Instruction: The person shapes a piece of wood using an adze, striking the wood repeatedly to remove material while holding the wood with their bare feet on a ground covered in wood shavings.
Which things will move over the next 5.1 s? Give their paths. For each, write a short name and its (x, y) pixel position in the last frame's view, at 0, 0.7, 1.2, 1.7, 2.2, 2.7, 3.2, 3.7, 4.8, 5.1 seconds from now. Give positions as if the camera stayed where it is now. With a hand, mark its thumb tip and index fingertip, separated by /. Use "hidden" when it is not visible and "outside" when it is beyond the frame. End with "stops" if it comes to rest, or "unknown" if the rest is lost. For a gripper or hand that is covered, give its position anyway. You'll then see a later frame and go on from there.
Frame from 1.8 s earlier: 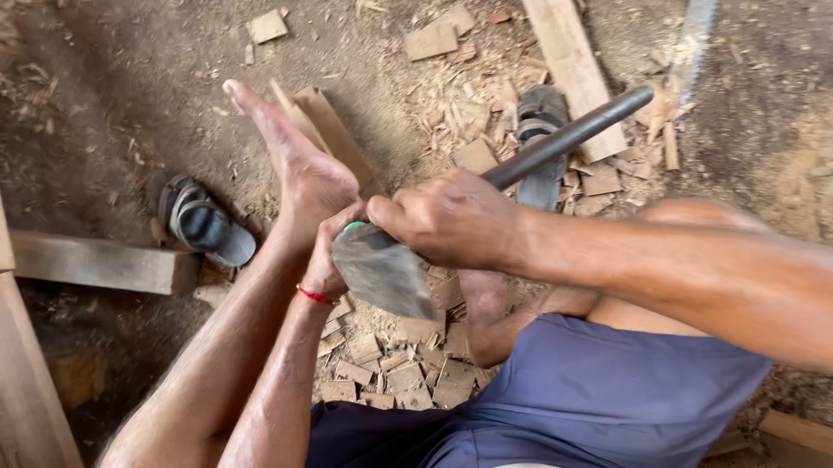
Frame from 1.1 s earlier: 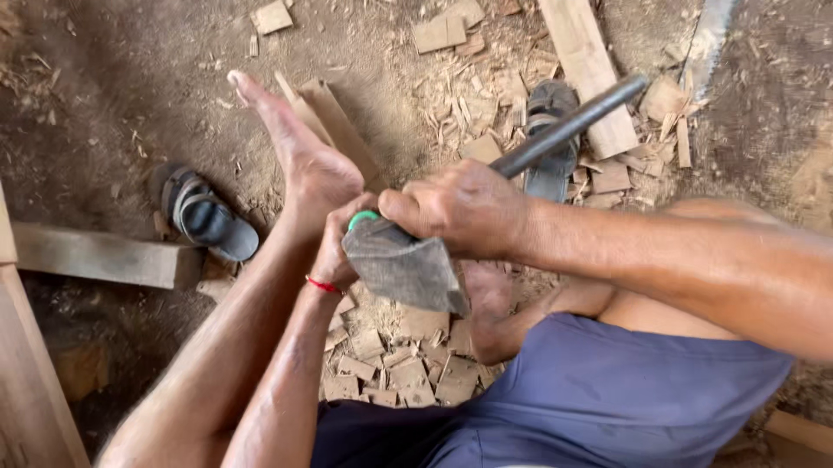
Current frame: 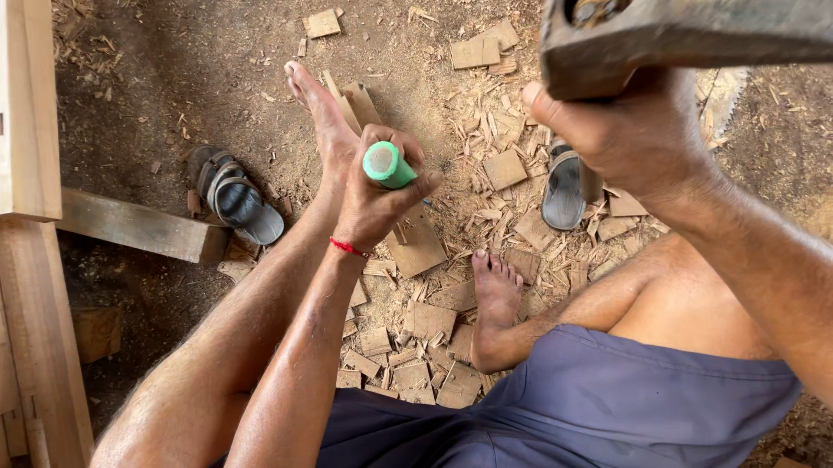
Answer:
adze with steel head and dark wooden handle: (651, 36) (606, 131) (607, 134) (597, 142) (455, 164) (470, 168) (443, 189) (459, 196) (505, 221) (498, 220)
green-handled chisel: (389, 168) (443, 171) (453, 172) (453, 174) hidden hidden hidden hidden hidden hidden
left hand: (438, 185)/(413, 151) (451, 186)/(445, 134) (459, 197)/(471, 165) (460, 197)/(471, 164) (439, 204)/(450, 180) (429, 207)/(440, 178) (441, 208)/(440, 195) (439, 215)/(444, 186) (459, 222)/(461, 192) (449, 233)/(447, 202)
right hand: (540, 102)/(563, 67) (568, 56)/(596, 55) (576, 53)/(601, 44) (562, 66)/(584, 58) (463, 170)/(453, 169) (464, 190)/(450, 182) (468, 183)/(458, 188) (456, 198)/(438, 204) (450, 216)/(463, 186) (460, 214)/(487, 195)

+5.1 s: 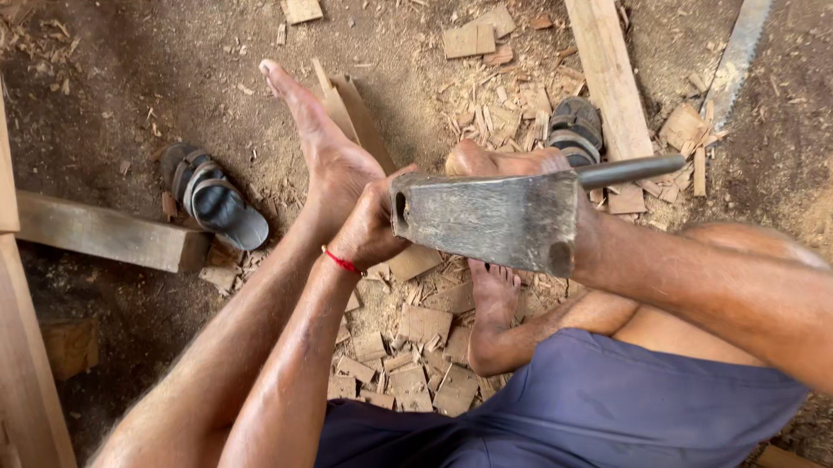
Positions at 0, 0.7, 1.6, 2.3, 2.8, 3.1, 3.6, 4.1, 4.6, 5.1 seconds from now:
adze with steel head and dark wooden handle: (492, 218) (469, 220) (527, 8) (520, 6) (540, 9) (585, 17) (593, 13) (569, 31) (565, 48) (462, 215)
green-handled chisel: hidden hidden (351, 218) (376, 215) (373, 253) (385, 192) (399, 171) (414, 196) (408, 198) (384, 209)
left hand: (440, 228)/(437, 196) (381, 110)/(284, 75) (367, 211)/(359, 201) (392, 220)/(368, 199) (399, 209)/(379, 200) (385, 172)/(282, 63) (414, 165)/(273, 68) (430, 178)/(267, 76) (419, 175)/(271, 88) (437, 235)/(442, 187)
right hand: (452, 213)/(480, 192) (451, 185)/(458, 191) (536, 61)/(537, 37) (521, 69)/outside (536, 66)/outside (549, 71)/(567, 25) (509, 113)/(521, 89) (499, 128)/(504, 100) (483, 151)/(480, 106) (444, 201)/(433, 193)

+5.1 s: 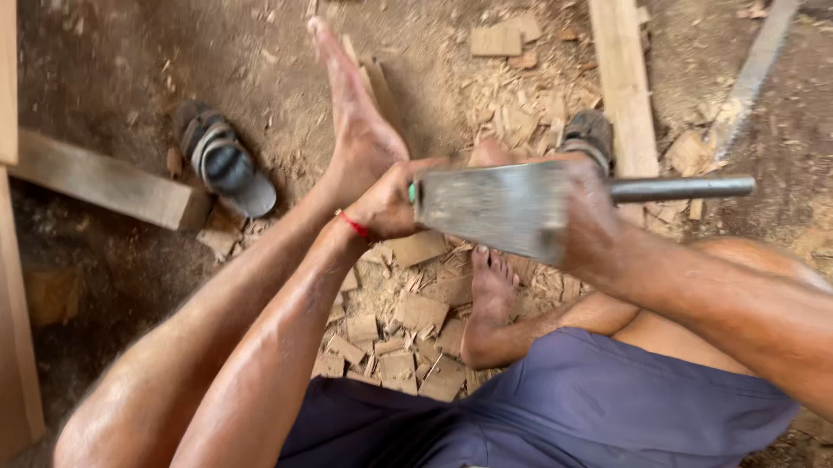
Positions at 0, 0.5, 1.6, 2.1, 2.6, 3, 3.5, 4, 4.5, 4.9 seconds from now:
adze with steel head and dark wooden handle: (501, 205) (497, 202) (582, 103) (431, 210) (433, 248) (459, 240) (434, 210) (411, 196) (793, 84) (657, 51)
green-handled chisel: (413, 192) hidden (449, 187) (426, 193) (404, 199) (417, 189) (434, 175) (434, 170) (433, 165) (391, 203)
left hand: (463, 226)/(473, 179) (460, 224)/(471, 185) (479, 177)/(351, 30) (448, 156)/(339, 48) (435, 138)/(352, 43) (430, 119)/(346, 34) (439, 171)/(366, 43) (449, 153)/(361, 42) (460, 180)/(448, 153) (436, 213)/(411, 178)
right hand: (484, 189)/(475, 179) (469, 185)/(481, 188) (517, 157)/(506, 128) (462, 178)/(455, 149) (454, 201)/(454, 190) (456, 193)/(461, 177) (460, 180)/(462, 167) (455, 159)/(456, 156) (603, 63)/(621, 39) (544, 117)/(572, 128)

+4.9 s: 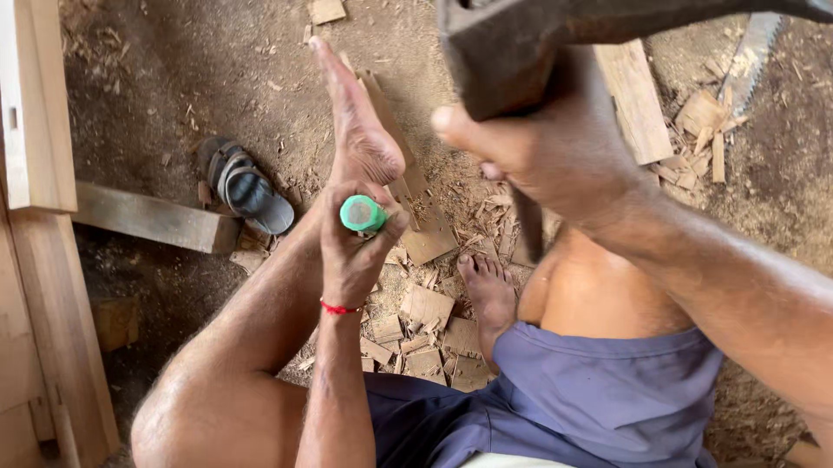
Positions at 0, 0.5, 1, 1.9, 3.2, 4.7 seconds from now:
adze with steel head and dark wooden handle: (527, 45) (547, 60) (559, 61) (542, 77) (392, 222) (398, 234)
left hand: (408, 218)/(377, 191) (398, 222)/(378, 209) (393, 236)/(382, 222) (398, 236)/(387, 223) (430, 224)/(419, 202) (425, 231)/(414, 207)
right hand: (443, 124)/(472, 128) (465, 146)/(492, 150) (469, 158)/(495, 137) (457, 179)/(464, 143) (427, 203)/(421, 186) (415, 207)/(412, 194)

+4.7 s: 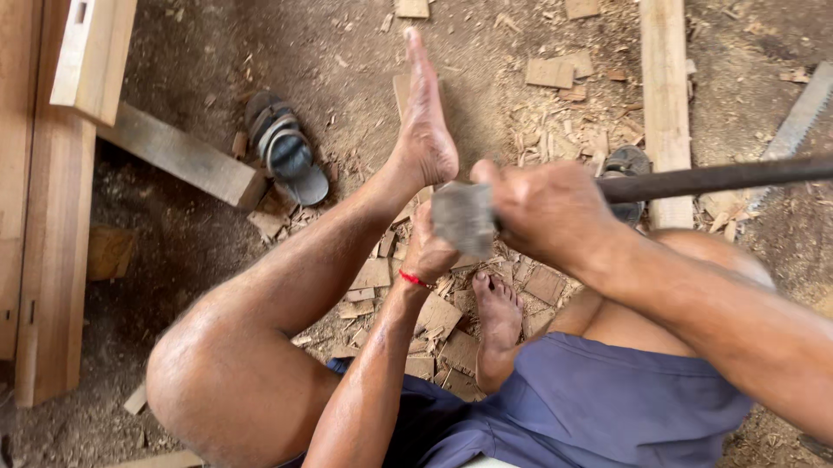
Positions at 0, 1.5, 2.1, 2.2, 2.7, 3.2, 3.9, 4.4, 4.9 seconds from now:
adze with steel head and dark wooden handle: (469, 217) (576, 204) (488, 197) (541, 199) (633, 128) (617, 144) (592, 150) (578, 155) (437, 183)
green-handled chisel: hidden (451, 198) (439, 184) (433, 186) (396, 196) (393, 206) (388, 208) stops
left hand: (478, 225)/(475, 201) (491, 205)/(478, 191) (482, 197)/(478, 173) (482, 198)/(479, 171) (431, 200)/(400, 175) (419, 213)/(405, 194) (414, 215)/(397, 197) (416, 216)/(399, 197) (441, 211)/(417, 173)
right hand: (492, 197)/(497, 184) (513, 202)/(524, 184) (493, 184)/(508, 174) (498, 178)/(513, 166) (546, 168)/(545, 148) (532, 174)/(530, 156) (524, 187)/(517, 173) (511, 184)/(503, 171) (453, 184)/(458, 194)

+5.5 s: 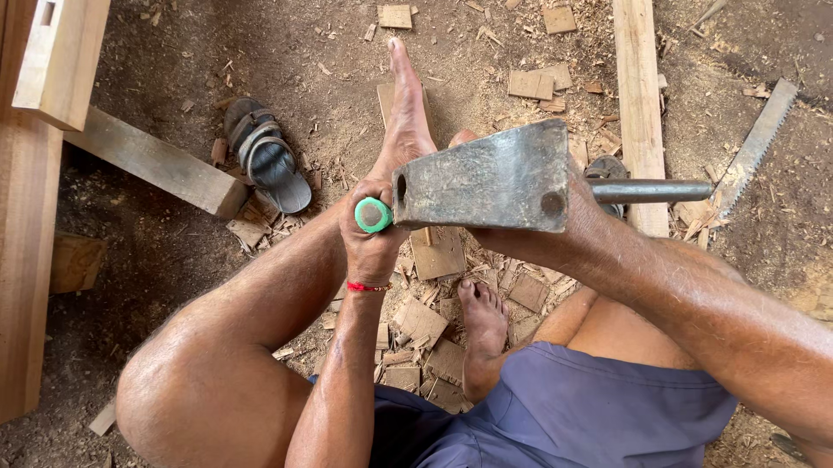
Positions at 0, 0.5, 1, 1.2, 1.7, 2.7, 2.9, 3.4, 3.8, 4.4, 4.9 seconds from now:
adze with steel head and dark wooden handle: (488, 182) (478, 184) (472, 187) (470, 188) (461, 192) (414, 219) (413, 210) (405, 202) (401, 210) (397, 201) (405, 194)
left hand: (417, 217)/(393, 201) (418, 210)/(392, 199) (422, 213)/(394, 195) (426, 218)/(397, 197) (426, 217)/(399, 198) (427, 215)/(412, 189) (428, 204)/(421, 189) (434, 208)/(419, 182) (429, 204)/(412, 183) (429, 204)/(409, 178) (426, 197)/(411, 182)
right hand: (461, 208)/(449, 180) (462, 213)/(442, 190) (461, 216)/(441, 193) (466, 219)/(447, 194) (457, 218)/(447, 194) (447, 196)/(436, 163) (441, 202)/(435, 167) (445, 194)/(434, 164) (432, 186)/(429, 168) (435, 183)/(433, 160) (436, 178)/(433, 159)

